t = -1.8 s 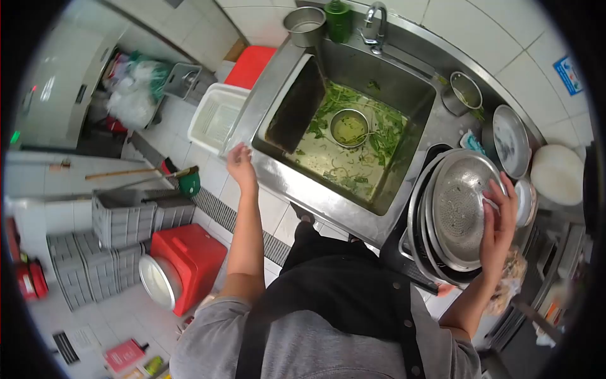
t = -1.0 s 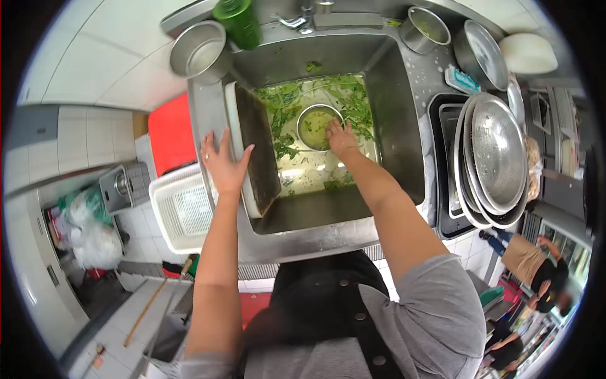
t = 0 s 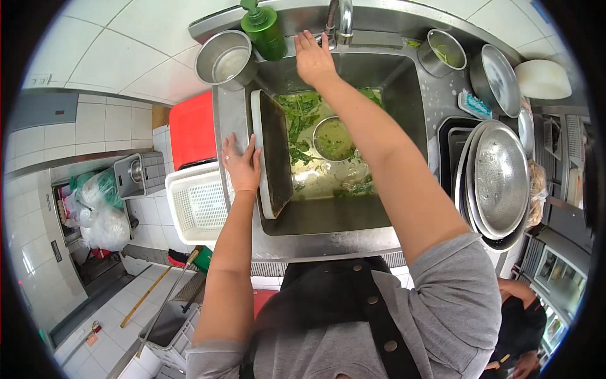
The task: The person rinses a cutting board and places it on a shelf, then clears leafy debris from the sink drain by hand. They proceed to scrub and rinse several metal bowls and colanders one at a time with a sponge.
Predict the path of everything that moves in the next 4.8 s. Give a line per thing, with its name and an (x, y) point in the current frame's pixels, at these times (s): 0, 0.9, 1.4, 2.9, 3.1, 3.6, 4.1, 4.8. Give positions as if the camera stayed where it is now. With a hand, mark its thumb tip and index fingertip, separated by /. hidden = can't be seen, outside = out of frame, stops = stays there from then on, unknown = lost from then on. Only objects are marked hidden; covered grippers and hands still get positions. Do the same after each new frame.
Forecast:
white cutting board with one stained dark side: (271, 152) (272, 149) (276, 149) (366, 132) (388, 130) (348, 163) (312, 164) (339, 134)
left hand: (258, 150)/(255, 137) (268, 153)/(254, 132) (273, 150)/(262, 135) (315, 131)/(313, 125) (319, 95)/(329, 96) (302, 111)/(307, 120) (283, 177)/(283, 161) (263, 131)/(277, 120)
right hand: (298, 53)/(298, 33) (339, 43)/(326, 39) (336, 36)/(317, 29) (418, 148)/(420, 135) (429, 161)/(433, 150) (380, 201)/(380, 181) (349, 232)/(336, 220) (410, 146)/(408, 134)

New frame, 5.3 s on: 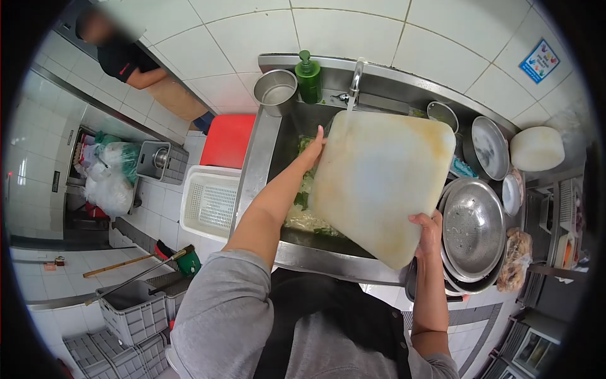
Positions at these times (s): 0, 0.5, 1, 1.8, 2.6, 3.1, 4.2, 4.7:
white cutting board with one stained dark side: (381, 182) (376, 184) (359, 203) (361, 203) (351, 204) (356, 204) (340, 201) (324, 230)
left hand: (320, 125)/(336, 141) (328, 143)/(325, 156) (337, 110)/(336, 117) (314, 181)/(314, 181) (299, 203)/(302, 210) (299, 184)/(314, 191) (301, 148)/(317, 148) (279, 177)/(300, 177)
right hand: (414, 219)/(409, 206) (402, 224)/(401, 210) (381, 226)/(382, 217) (373, 228)/(375, 218) (371, 244)/(371, 227) (376, 260)/(374, 241) (368, 286)/(375, 263) (331, 303)/(347, 291)

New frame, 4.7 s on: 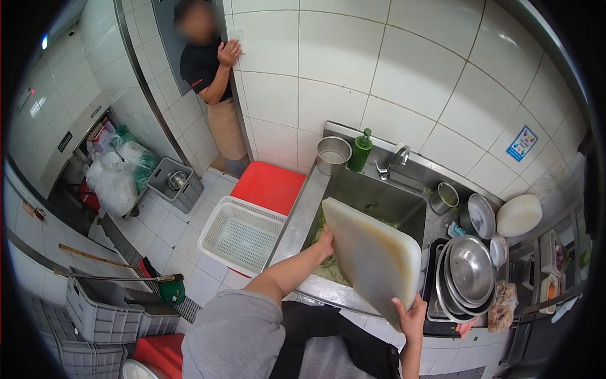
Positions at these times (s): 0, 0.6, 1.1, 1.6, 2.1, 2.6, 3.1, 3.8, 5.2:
white cutting board with one stained dark side: (373, 258) (360, 277) (370, 287) (369, 291) (371, 292) (372, 291) (366, 288) (371, 306) outside
left hand: (330, 220)/(344, 224) (327, 210)/(342, 217) (338, 219)/(345, 234) (330, 222)/(344, 233) (328, 223)/(340, 230) (326, 226)/(337, 230) (316, 233)/(330, 239) (320, 233)/(328, 229) (355, 348)/(347, 343)
right hand: (393, 299)/(402, 291) (376, 330)/(383, 326) (386, 337)/(400, 326) (387, 340)/(401, 326) (387, 339)/(402, 325) (382, 336)/(394, 323) (380, 337)/(394, 322) (374, 343)/(385, 332) outside

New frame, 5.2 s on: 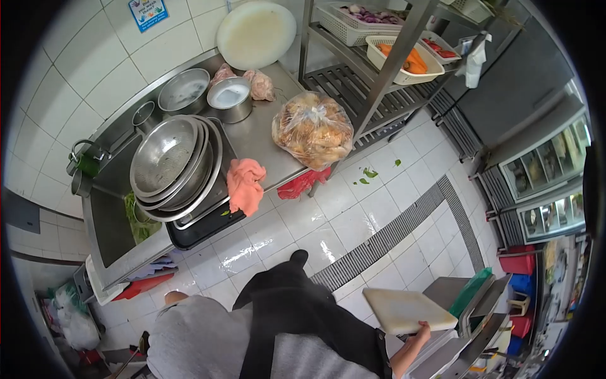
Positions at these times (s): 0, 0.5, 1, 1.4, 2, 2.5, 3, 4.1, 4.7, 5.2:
white cutting board with one stained dark side: (407, 310) (446, 137) (380, 91) (357, 96) (361, 102) (361, 102) hidden hidden hidden hidden
round stainless steel pot: (143, 207) (143, 207) (143, 207) (143, 207) (143, 207) (143, 207) (143, 207) (143, 207) (143, 207) (156, 210)
left hand: (192, 291)/(187, 290) (308, 224)/(298, 225) (313, 298)/(315, 307) (344, 304)/(345, 310) (323, 321)/(324, 326) (242, 354)/(250, 344) (247, 361)/(252, 361) (92, 224)/(82, 220) stops
right hand: (421, 322)/(423, 319) (451, 169)/(450, 164) (385, 108)/(382, 104) (369, 118)/(368, 116) (366, 167)/(364, 169) (297, 238)/(295, 239) (142, 253)/(138, 254) (153, 213)/(154, 212) (126, 211)/(126, 207) (160, 210)/(164, 206)

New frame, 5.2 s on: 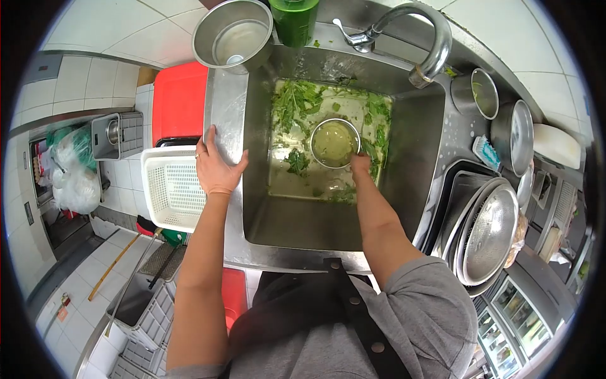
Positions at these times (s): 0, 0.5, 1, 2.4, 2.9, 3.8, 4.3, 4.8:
round stainless steel pot: (335, 143) (337, 157) (356, 165) (478, 144) (343, 119) (219, 138) (218, 142) (216, 144)
cylindrical metal drain strainer cup: (476, 94) (476, 94) (476, 94) (476, 94) (476, 94) (476, 94) (481, 99) (472, 140)
left hand: (245, 152)/(212, 127) (244, 153)/(210, 128) (244, 155)/(210, 129) (244, 155)/(212, 130) (244, 156)/(210, 131) (255, 197)/(205, 177) (254, 192)/(209, 175) (252, 190)/(213, 173)
right hand: (351, 156)/(357, 153) (363, 161)/(361, 160) (366, 174)/(366, 175) (474, 167)/(472, 170) (362, 158)/(364, 159) (293, 161)/(291, 170) (474, 108)/(486, 117) (466, 149)/(482, 155)

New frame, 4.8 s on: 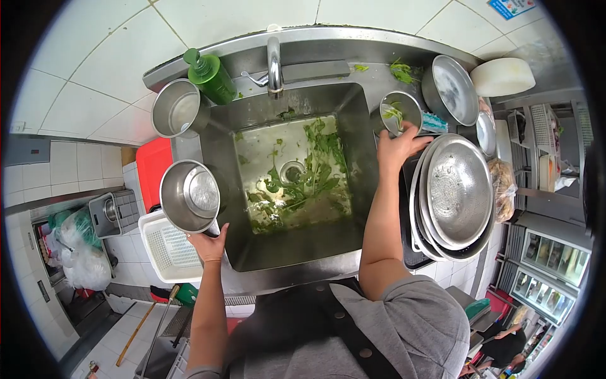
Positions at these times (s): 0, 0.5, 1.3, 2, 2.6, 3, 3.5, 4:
round stainless steel pot: (190, 196) (194, 196) (194, 195) (193, 193) (195, 193) (205, 194) (208, 197) (201, 199)
small clump of green leaf scraps: (401, 72) (401, 75) (360, 75) (398, 62) (392, 119) hidden hidden hidden
large bunch of wet green leaves and stems: (314, 173) (314, 173) (314, 173) (314, 173) (314, 173) (318, 168) (293, 203) (269, 237)
left hand: (225, 225)/(191, 217) (223, 227)/(203, 217) (224, 226)/(201, 216) (223, 225)/(198, 217) (222, 226)/(201, 216) (220, 227)/(204, 216) (222, 227)/(209, 217) (224, 230)/(209, 219)
right hand: (387, 124)/(405, 122) (390, 71)/(400, 71) (356, 64)/(362, 63) (406, 58)/(410, 64) (311, 129)/(318, 119) (322, 151)/(339, 157) (243, 179)/(254, 161) (270, 232)/(263, 227)

